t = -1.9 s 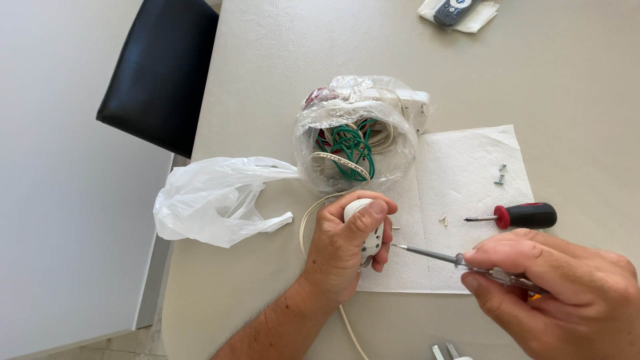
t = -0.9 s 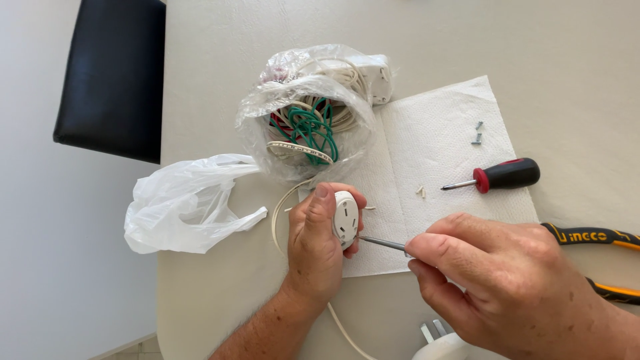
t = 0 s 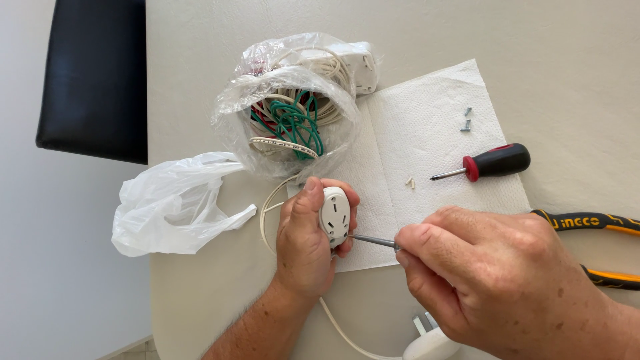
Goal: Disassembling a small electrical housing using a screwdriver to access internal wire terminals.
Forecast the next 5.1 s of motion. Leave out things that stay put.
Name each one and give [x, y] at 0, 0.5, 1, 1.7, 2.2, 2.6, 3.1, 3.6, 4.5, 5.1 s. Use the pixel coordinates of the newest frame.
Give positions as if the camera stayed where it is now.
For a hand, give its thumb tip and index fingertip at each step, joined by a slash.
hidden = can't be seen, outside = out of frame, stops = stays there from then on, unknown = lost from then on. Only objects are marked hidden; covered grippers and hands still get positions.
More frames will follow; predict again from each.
clear-handled tester screwdriver: [388, 243] [381, 243] [391, 243] [367, 244] [398, 227] [378, 230] [393, 223] [378, 229] [390, 222] [391, 216]
white socket faceplate with terminals: [335, 216] [329, 214] [330, 215] [322, 210] [324, 203] [321, 206] [324, 204] [327, 204] [323, 200] [324, 200]
white socket back cover: [330, 256] [329, 256] hidden hidden hidden hidden hidden hidden [322, 243] [323, 242]
left hand: [314, 178]/[356, 203] [307, 175]/[350, 199] [306, 181]/[347, 201] [296, 177]/[338, 201] [290, 165]/[343, 190] [284, 166]/[338, 191] [289, 166]/[340, 190] [295, 166]/[344, 192] [291, 163]/[339, 186] [291, 164]/[340, 185]
right hand: [405, 244]/[408, 246] [409, 250]/[403, 250] [392, 251]/[423, 255] [387, 252]/[380, 237] [402, 229]/[433, 235] [378, 236]/[394, 227] [400, 221]/[424, 223] [383, 227]/[382, 221] [395, 226]/[405, 214] [392, 224]/[390, 194]

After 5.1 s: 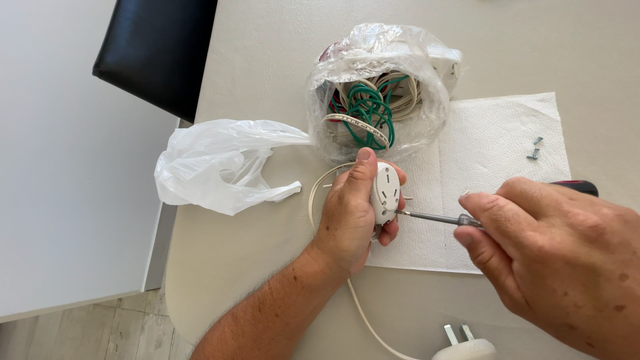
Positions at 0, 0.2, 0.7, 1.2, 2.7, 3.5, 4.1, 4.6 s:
clear-handled tester screwdriver: [460, 221] [459, 220] [474, 220] [456, 224] [452, 233] [451, 233] [434, 230] [445, 232]
white socket faceplate with terminals: [386, 192] [385, 192] [388, 192] [390, 194] [395, 199] stops
left hand: [366, 149]/[402, 182] [364, 149]/[400, 181] [367, 148]/[401, 180] [371, 149]/[402, 183] [378, 158]/[405, 191] stops
right hand: [460, 229]/[462, 200] [465, 224]/[477, 217] [483, 215]/[487, 212] [455, 229]/[469, 219] [452, 242]/[475, 247] [445, 241]/[497, 248] [476, 230]/[451, 227] [449, 230]/[464, 230]

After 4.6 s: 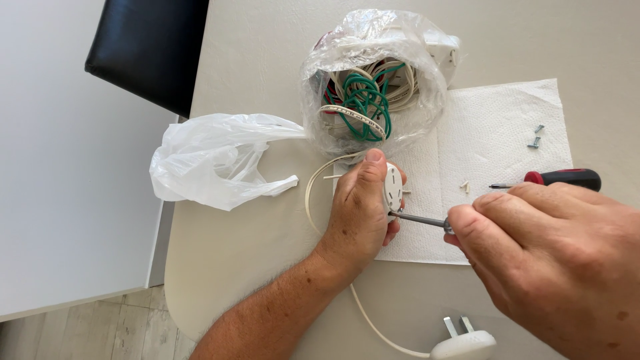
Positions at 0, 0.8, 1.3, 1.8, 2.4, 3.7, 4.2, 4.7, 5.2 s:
clear-handled tester screwdriver: [443, 224] [435, 224] [451, 222] [464, 222] [486, 217] [474, 235] [468, 238] [476, 215] [486, 193]
white socket faceplate with terminals: [393, 191] [395, 193] [393, 192] [396, 191] [412, 193] [420, 200] [429, 207] [430, 202] [435, 202]
white socket back cover: hidden hidden hidden [384, 227] [383, 225] [390, 229] [394, 233] [392, 229] [395, 234]
black rubber grommet: hidden hidden hidden [382, 206] [391, 206] [402, 213] [406, 218] [402, 212] hidden
left hand: [371, 150]/[402, 185] [377, 152]/[404, 186] [375, 154]/[403, 182] [381, 154]/[404, 178] [399, 155]/[418, 182] [402, 152]/[431, 190] [414, 166]/[436, 196] [412, 162]/[412, 191] [424, 173]/[430, 194]
right hand: [447, 221]/[462, 221] [461, 215]/[453, 225] [454, 224]/[461, 215] [453, 234]/[470, 198] [476, 224]/[484, 191] [468, 221]/[449, 210] [469, 222]/[460, 226] [453, 225]/[456, 222] [454, 220]/[453, 212]

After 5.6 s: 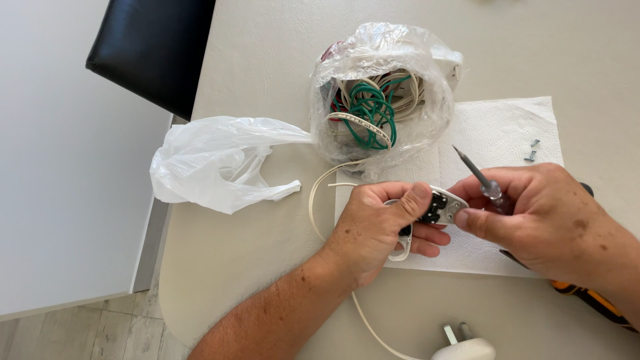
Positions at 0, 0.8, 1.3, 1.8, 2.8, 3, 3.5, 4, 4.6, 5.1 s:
clear-handled tester screwdriver: [490, 189] [478, 200] [496, 187] [478, 222] [494, 187] [452, 250] [447, 242] [479, 209] [494, 225] [455, 260]
white socket faceplate with terminals: [441, 206] [434, 231] [439, 217] [442, 219] [457, 157] stops
white socket back cover: [400, 243] [398, 213] [388, 213] [391, 210] [419, 225] [418, 226] [426, 227] [432, 204] [399, 219] [415, 225]
black rubber grommet: hidden hidden hidden hidden [426, 222] [426, 232] [441, 230] [450, 208] [456, 235] [439, 245]
left hand: [429, 185]/[445, 204] [427, 215]/[423, 230] [427, 201]/[422, 212] [432, 203]/[428, 215] [396, 161]/[433, 197] [399, 161]/[441, 199] [433, 214]/[450, 205] [424, 195]/[441, 176] [410, 218]/[417, 201] [435, 228]/[430, 211]
right hand: [458, 216]/[451, 209] [469, 228]/[452, 217] [480, 209]/[459, 200] [452, 239]/[460, 213] [467, 185]/[464, 172] [460, 242]/[419, 227] [462, 233]/[449, 223] [461, 219]/[462, 196] [442, 255]/[440, 228] [452, 259]/[431, 234]

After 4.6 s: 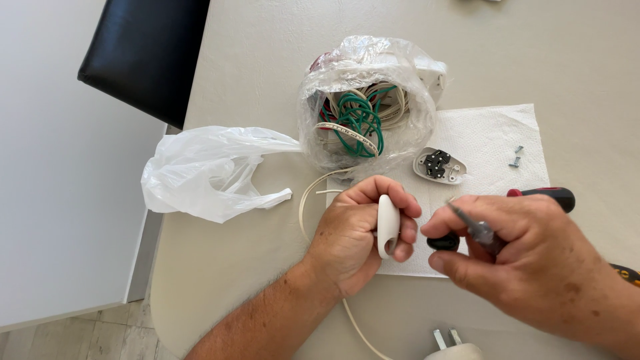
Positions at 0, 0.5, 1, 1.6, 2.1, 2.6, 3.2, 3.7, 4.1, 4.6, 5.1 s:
clear-handled tester screwdriver: [479, 231] [442, 265] [443, 273] [475, 238] [472, 246] [468, 236] [475, 204] [476, 198] [476, 193] [481, 197] [484, 197]
white socket back cover: [388, 226] [404, 232] [404, 226] [420, 211] [415, 209] [418, 209] [421, 211] [422, 215] [424, 211] stops
black rubber grommet: [443, 241] [430, 251] [423, 253] [434, 234] [418, 236] [425, 233] [427, 235] [430, 240] [426, 235] stops
left hand: [399, 225]/[405, 208] [423, 234]/[418, 217] [426, 226]/[429, 201] [410, 217]/[426, 221] [410, 203]/[426, 214] [415, 210]/[429, 216] [423, 240]/[430, 207] [425, 249]/[431, 212] [420, 248]/[426, 203] [422, 248]/[426, 209] [422, 239]/[430, 210]
right hand: [430, 261]/[428, 234] [439, 264]/[418, 241] [422, 258]/[403, 236] [423, 244]/[431, 224] [427, 246]/[425, 228] [440, 231]/[436, 221] [446, 221]/[438, 184] [442, 219]/[426, 196] [443, 214]/[431, 197] [444, 215]/[431, 193] [450, 217]/[437, 192]

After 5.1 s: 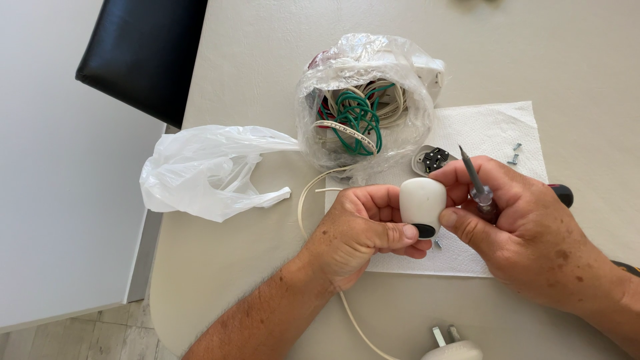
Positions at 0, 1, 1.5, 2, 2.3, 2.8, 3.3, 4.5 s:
clear-handled tester screwdriver: [481, 194] [475, 187] [407, 305] [387, 315] [471, 269] [475, 244] [484, 246] [486, 241]
white socket back cover: [423, 205] [412, 202] [395, 183] [396, 181] [406, 191] [422, 209] [423, 210] [431, 220]
black rubber grommet: [424, 231] [386, 274] [386, 274] [359, 304] [393, 228] [410, 218] [420, 222] [435, 237]
left hand: [419, 236]/[428, 207] [413, 210]/[419, 210] [394, 188]/[398, 194] [398, 189]/[398, 195] [404, 196]/[412, 202] [423, 229]/[431, 223] [422, 222]/[433, 222] [431, 245]/[437, 235]
right hand: [447, 214]/[435, 189] [444, 204]/[435, 178] [421, 291]/[387, 272] [398, 294]/[397, 298] [442, 234]/[445, 248] [421, 253]/[439, 230] [433, 252]/[445, 231] [444, 249]/[456, 246]

